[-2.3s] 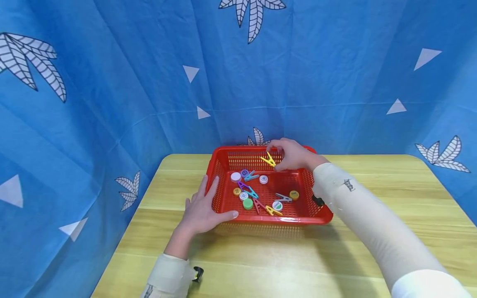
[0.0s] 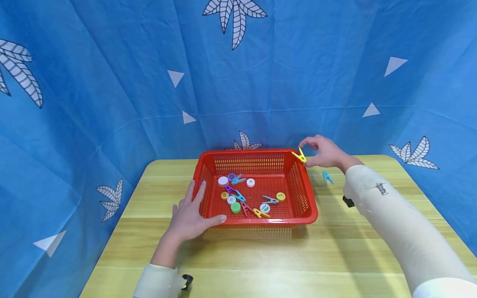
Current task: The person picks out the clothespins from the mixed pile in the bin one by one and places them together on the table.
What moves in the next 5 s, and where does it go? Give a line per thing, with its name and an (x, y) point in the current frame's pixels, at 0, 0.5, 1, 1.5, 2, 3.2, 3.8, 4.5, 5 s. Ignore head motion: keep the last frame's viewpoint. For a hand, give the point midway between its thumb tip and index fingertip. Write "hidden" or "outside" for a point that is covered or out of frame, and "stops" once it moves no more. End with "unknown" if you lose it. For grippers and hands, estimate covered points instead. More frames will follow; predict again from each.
yellow clothespin: (300, 156) (304, 158) (312, 159) (322, 166) (330, 170) (341, 178) stops
right hand: (302, 157) (306, 159) (313, 161) (323, 166) (331, 170) (341, 178) (342, 178) (343, 175) (345, 173)

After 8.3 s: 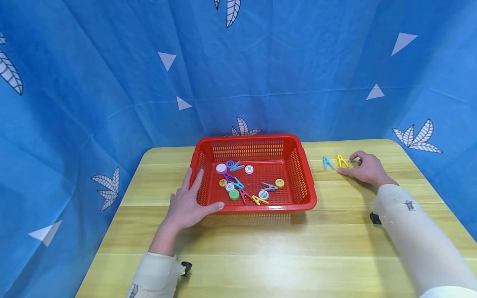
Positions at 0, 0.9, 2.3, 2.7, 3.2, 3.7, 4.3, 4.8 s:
right hand: (344, 165) (338, 149) (306, 135) (291, 132) (271, 131) (257, 135) (254, 160) (256, 172)

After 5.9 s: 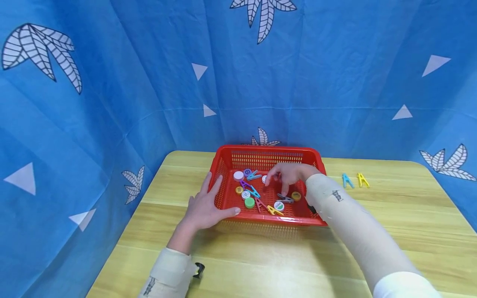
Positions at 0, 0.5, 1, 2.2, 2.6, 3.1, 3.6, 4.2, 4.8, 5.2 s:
gray clothespin: (285, 199) (285, 199) (272, 194) (265, 189) (265, 188) (261, 188) (264, 188) (264, 188) stops
right hand: (274, 190) (274, 192) (268, 188) (266, 189) (266, 188) (267, 188) (264, 190) (263, 190) stops

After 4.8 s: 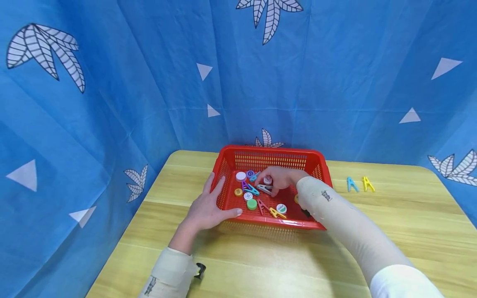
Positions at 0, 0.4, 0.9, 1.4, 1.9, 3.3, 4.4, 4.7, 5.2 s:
gray clothespin: (265, 189) (265, 187) (267, 182) (274, 179) (283, 172) (322, 168) (349, 173) (357, 175) (369, 177)
right hand: (264, 190) (265, 188) (267, 184) (274, 180) (282, 173) (320, 169) (346, 173) (353, 176) (365, 178)

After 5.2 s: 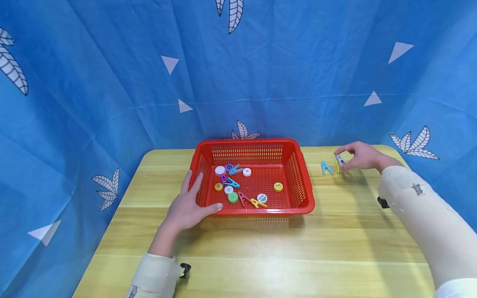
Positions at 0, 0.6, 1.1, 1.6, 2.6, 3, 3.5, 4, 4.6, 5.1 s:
gray clothespin: (340, 161) (349, 161) (354, 165) stops
right hand: (336, 162) (345, 162) (349, 165) (350, 167) (348, 166) (350, 166) (348, 158) (338, 150) (323, 144) (303, 137)

